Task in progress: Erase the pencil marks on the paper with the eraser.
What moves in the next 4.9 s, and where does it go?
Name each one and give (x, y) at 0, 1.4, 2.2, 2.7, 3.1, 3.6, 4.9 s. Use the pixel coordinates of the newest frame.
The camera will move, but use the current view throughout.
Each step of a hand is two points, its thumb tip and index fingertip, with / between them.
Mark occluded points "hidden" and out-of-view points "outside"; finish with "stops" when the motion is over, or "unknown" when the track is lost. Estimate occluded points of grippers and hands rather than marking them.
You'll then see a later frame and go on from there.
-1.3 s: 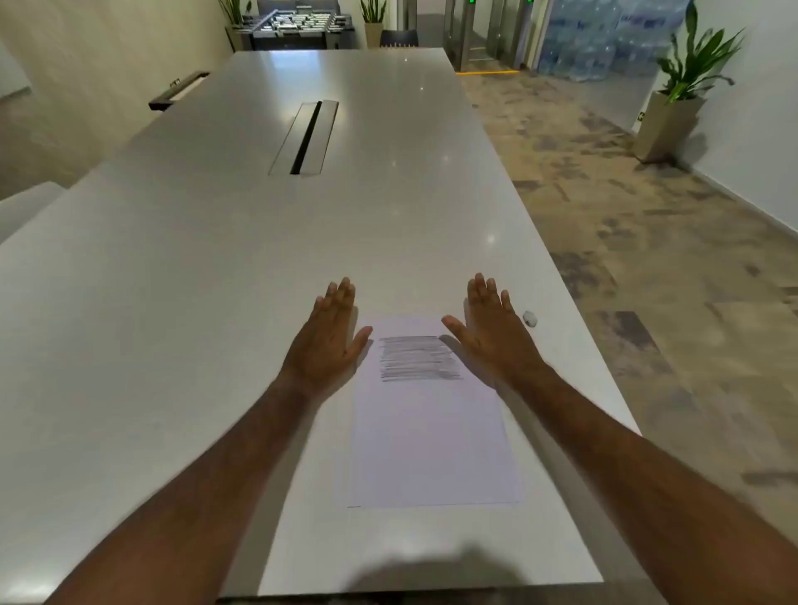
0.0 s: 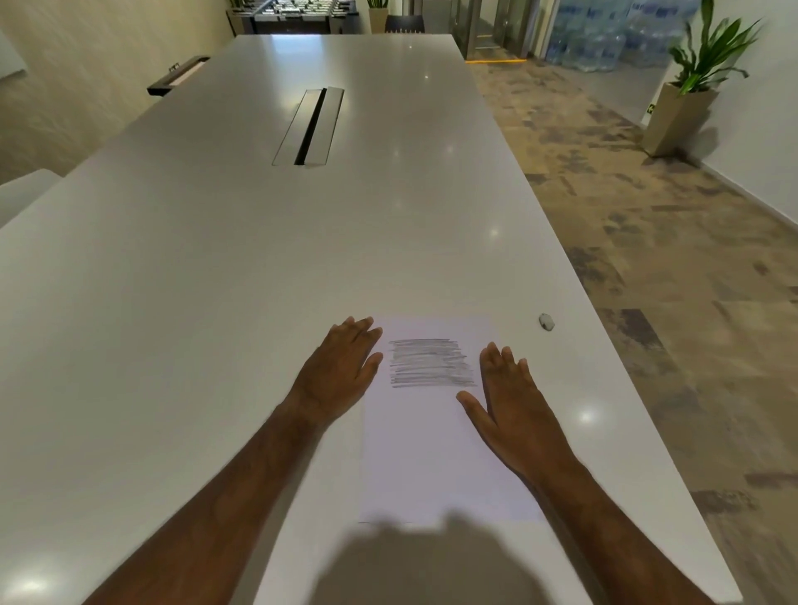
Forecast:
small white eraser: (546, 322) (545, 316) (433, 345) (398, 347) (410, 341) (396, 347) (401, 336)
left hand: (376, 355)/(375, 332) (384, 363)/(379, 341) (397, 376)/(377, 343) (401, 380)/(385, 340) stops
right hand: (469, 394)/(490, 346) (541, 317)/(545, 323) (436, 346)/(436, 351) (398, 347)/(402, 351) (412, 342)/(414, 348) (399, 350)/(399, 355) (410, 345)/(407, 347)

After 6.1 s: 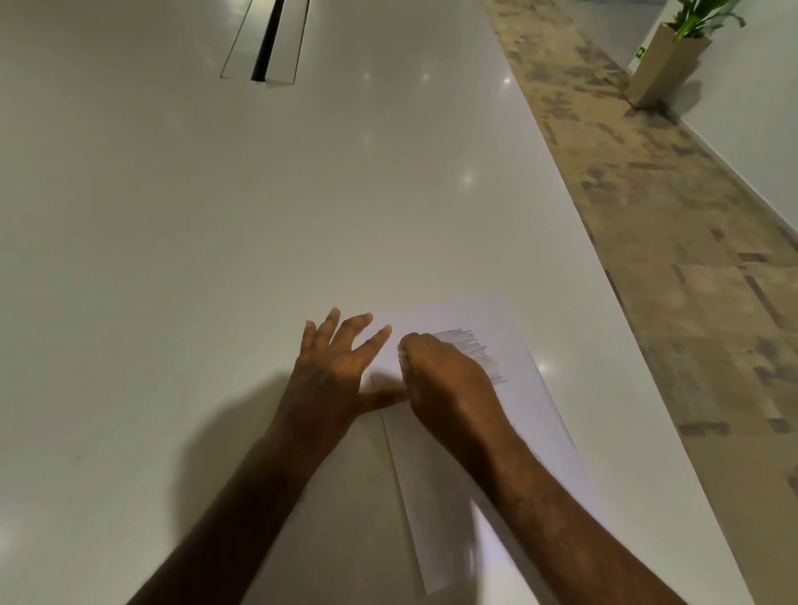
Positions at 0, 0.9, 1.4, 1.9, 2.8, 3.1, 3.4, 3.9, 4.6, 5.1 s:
small white eraser: (403, 351) (405, 340) (392, 358) (410, 339) (424, 332) (421, 330) (419, 335) (420, 331) (432, 329) (428, 341)
right hand: (407, 370)/(405, 363) (412, 341)/(409, 344) (405, 373)/(400, 373) (413, 336)/(411, 338) (431, 331)/(427, 340) (428, 329)/(422, 333) (425, 332)/(420, 339) (422, 334)/(420, 334) (442, 330)/(437, 338) (436, 342)/(430, 352)

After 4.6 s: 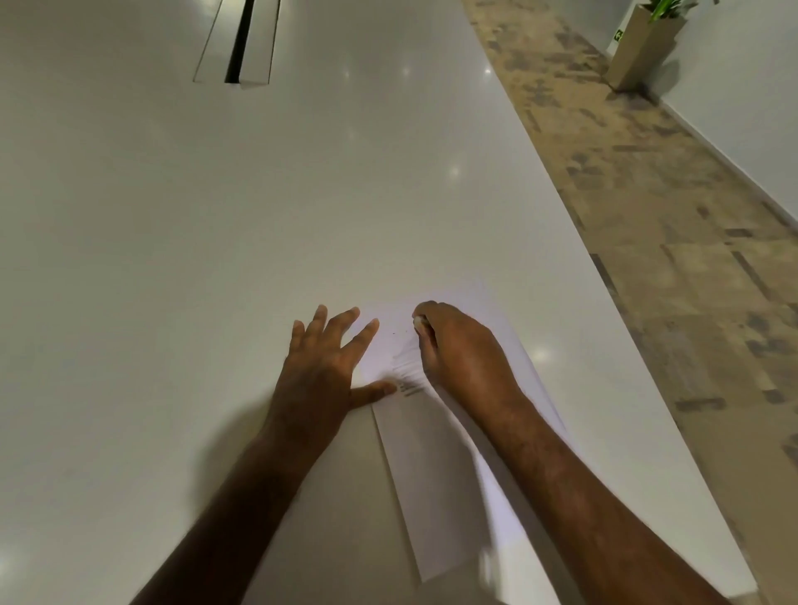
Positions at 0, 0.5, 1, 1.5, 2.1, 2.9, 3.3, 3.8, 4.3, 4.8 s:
small white eraser: (418, 321) (415, 332) (427, 321) (429, 322) (438, 314) (437, 321) (437, 324) (451, 309) (438, 329) (460, 315)
right hand: (428, 320)/(423, 329) (422, 333)/(417, 343) (434, 320)/(428, 327) (439, 323)/(435, 335) (446, 314)/(443, 324) (448, 323)/(446, 339) (444, 324)/(443, 334) (457, 309)/(454, 318) (452, 332)/(449, 341) (466, 313)/(465, 322)

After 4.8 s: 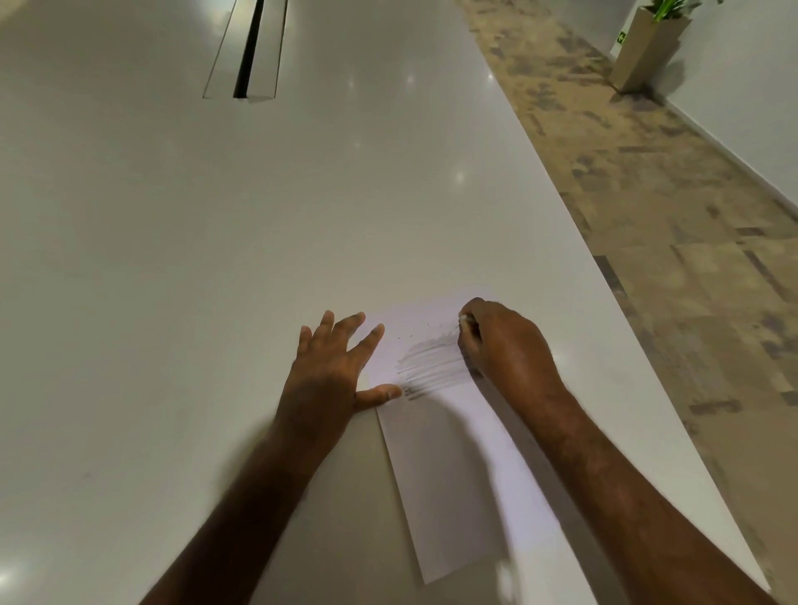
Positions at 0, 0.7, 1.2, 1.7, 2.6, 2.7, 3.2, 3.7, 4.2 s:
small white eraser: (464, 319) (454, 327) (452, 329) (444, 327) (416, 352) (424, 338) (418, 353) (412, 360) (406, 366)
left hand: (395, 384)/(374, 332) (395, 385)/(374, 332) (396, 384)/(375, 332) (395, 385)/(374, 332) (395, 384)/(374, 332) (395, 383)/(373, 332) (395, 385)/(373, 331) (395, 384)/(373, 332) (411, 421)/(375, 336)
right hand: (470, 316)/(469, 325) (458, 326)/(458, 335) (457, 327)/(453, 335) (449, 326)/(447, 336) (424, 351)/(423, 360) (429, 335)/(428, 342) (419, 351)/(416, 356) (415, 353)/(409, 358) (408, 360)/(406, 369)

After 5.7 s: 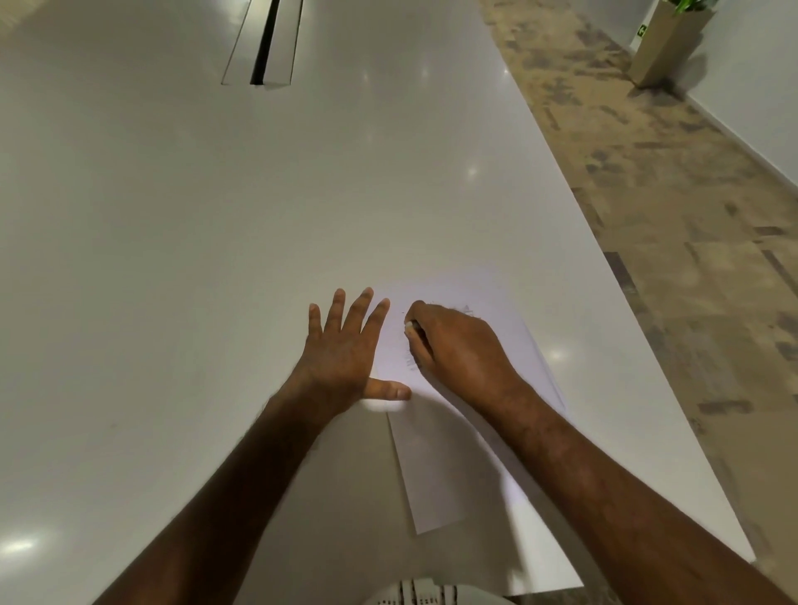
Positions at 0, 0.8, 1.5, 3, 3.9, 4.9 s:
small white eraser: (410, 326) (398, 339) (405, 327) (432, 309) (433, 325) (419, 332)
right hand: (412, 319)/(415, 325) (398, 333)/(402, 337) (407, 321)/(410, 331) (433, 307)/(436, 310) (434, 326)/(437, 330) (420, 326)/(420, 333)

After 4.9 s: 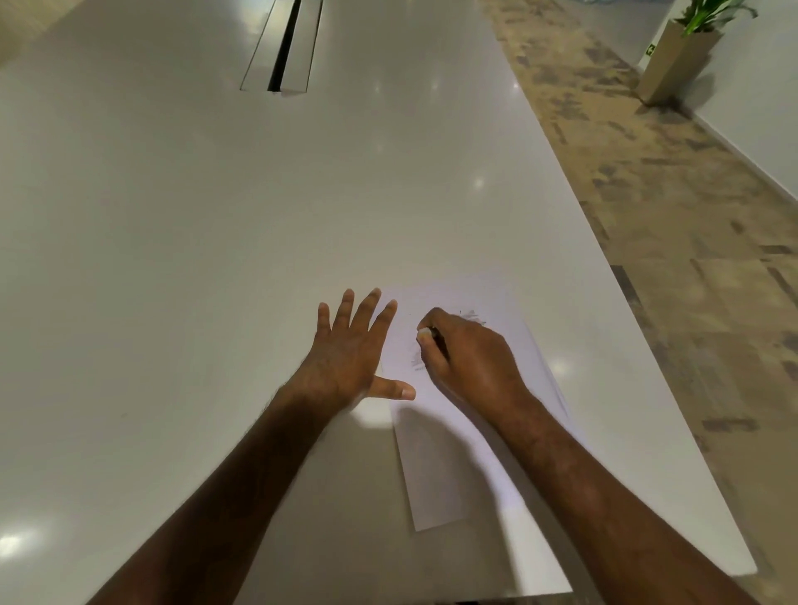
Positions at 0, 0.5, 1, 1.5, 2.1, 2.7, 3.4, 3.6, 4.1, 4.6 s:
small white eraser: (425, 333) (416, 345) (413, 350) (416, 329) (417, 352) (424, 334) (423, 345) (414, 372) (421, 357) (421, 353)
right hand: (427, 327)/(426, 335) (418, 340)/(420, 349) (416, 345)/(417, 352) (419, 324)/(419, 331) (419, 347)/(421, 354) (427, 328)/(427, 335) (425, 341)/(426, 347) (417, 371)/(420, 372) (423, 352)/(424, 357) (424, 349)/(425, 355)

